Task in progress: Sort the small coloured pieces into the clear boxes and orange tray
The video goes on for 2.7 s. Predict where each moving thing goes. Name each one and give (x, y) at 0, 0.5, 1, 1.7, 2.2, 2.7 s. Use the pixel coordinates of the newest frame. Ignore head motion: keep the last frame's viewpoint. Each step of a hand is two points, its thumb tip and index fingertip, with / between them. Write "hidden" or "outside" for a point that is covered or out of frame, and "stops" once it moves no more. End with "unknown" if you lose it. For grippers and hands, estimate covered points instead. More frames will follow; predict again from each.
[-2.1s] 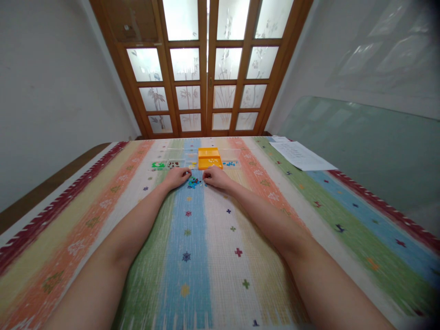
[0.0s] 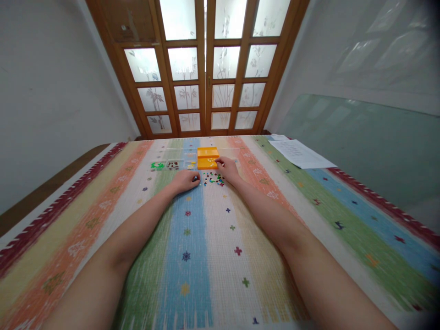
small brown piece: (199, 178) (188, 167) (171, 164) hidden hidden hidden
small green piece: hidden hidden hidden (187, 179) (185, 173) (158, 160)
left hand: (199, 181)/(199, 181) (187, 169)/(187, 168) (171, 163)/(169, 165) (186, 180)/(187, 180) (185, 176)/(185, 176) (159, 160)/(158, 160)

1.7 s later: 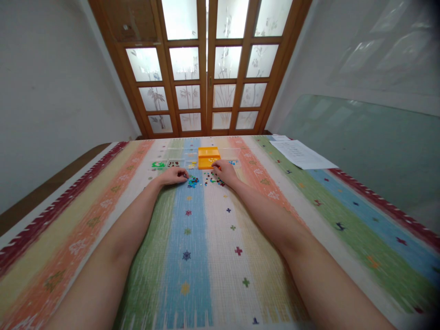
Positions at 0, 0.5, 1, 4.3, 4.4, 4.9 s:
small green piece: (188, 179) (185, 172) (158, 159) hidden hidden hidden
left hand: (186, 180)/(188, 180) (186, 175)/(186, 176) (160, 159)/(159, 160) (162, 160)/(158, 162) (161, 160)/(159, 161) (199, 174)/(200, 175)

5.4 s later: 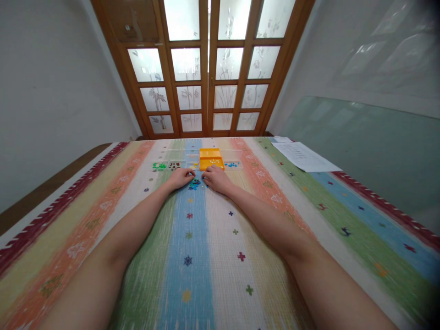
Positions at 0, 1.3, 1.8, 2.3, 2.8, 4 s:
small green piece: hidden (192, 173) (169, 160) (157, 161) hidden hidden
left hand: (193, 177)/(195, 177) (191, 176)/(192, 175) (170, 162)/(170, 161) (158, 162)/(157, 161) (181, 169)/(182, 168) (192, 182)/(192, 182)
right hand: (204, 179)/(202, 179) (235, 160)/(233, 160) (232, 161)/(230, 162) (227, 164)/(225, 164) (213, 171)/(212, 173) (203, 183)/(201, 184)

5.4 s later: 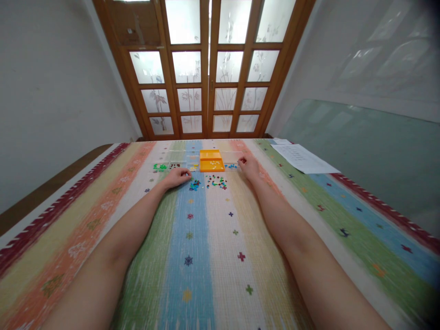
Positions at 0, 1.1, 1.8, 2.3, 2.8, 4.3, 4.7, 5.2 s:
small green piece: (190, 175) (173, 162) (158, 161) hidden hidden hidden hidden hidden
left hand: (191, 179)/(191, 180) (173, 163)/(173, 163) (158, 163)/(158, 163) (166, 162)/(166, 163) (189, 176)/(188, 178) (190, 187)/(191, 187) (191, 186)/(191, 186) (189, 179)/(189, 179)
right hand: (241, 163)/(239, 163) (241, 163)/(239, 164) (216, 172)/(215, 173) (209, 183)/(209, 184) (209, 187)/(206, 188) (231, 163)/(229, 164) stops

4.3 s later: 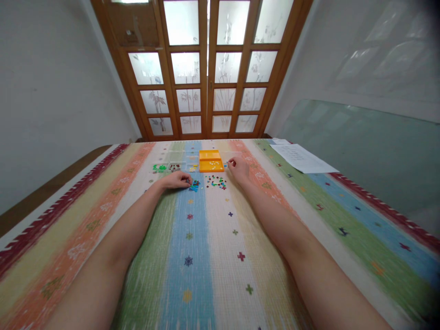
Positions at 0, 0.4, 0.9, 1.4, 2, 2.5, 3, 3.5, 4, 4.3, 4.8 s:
small green piece: hidden (190, 184) (188, 176) (166, 161) hidden hidden hidden hidden hidden hidden hidden
small brown piece: hidden hidden hidden hidden hidden hidden (205, 186) (205, 184) (203, 180) (190, 170) (175, 166)
left hand: (189, 187)/(191, 187) (190, 186)/(190, 186) (189, 179)/(189, 179) (167, 162)/(166, 162) (161, 163)/(160, 163) (179, 167)/(179, 168) (197, 180)/(197, 181) (204, 185)/(205, 185) (203, 182)/(203, 182) (191, 172)/(190, 172) (174, 166)/(174, 167)
right hand: (230, 163)/(229, 164) (233, 162)/(232, 164) (230, 163)/(229, 164) (223, 167)/(221, 168) (209, 178)/(209, 179) (206, 183)/(207, 183) (208, 183)/(208, 184) (210, 177)/(211, 179) (210, 177)/(211, 178) (209, 178)/(210, 179) (206, 184)/(206, 185)

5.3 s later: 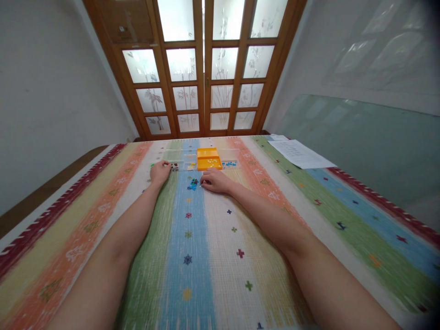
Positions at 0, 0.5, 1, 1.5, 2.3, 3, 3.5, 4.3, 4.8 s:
small white piece: hidden (200, 185) (204, 174) (220, 163) hidden hidden hidden hidden hidden
left hand: (170, 165)/(169, 166) (171, 165)/(171, 166) (176, 166)/(176, 167) (190, 173)/(190, 173) (193, 175)/(193, 176) (188, 179)/(193, 179) (191, 190)/(197, 179) (192, 181)/(196, 179) (198, 184)/(199, 178)
right hand: (203, 184)/(201, 185) (202, 187)/(201, 187) (206, 176)/(206, 177) (221, 164)/(219, 165) (209, 180)/(207, 181) (209, 176)/(207, 177) (221, 163)/(218, 161) (205, 178)/(202, 179) (210, 173)/(207, 175)

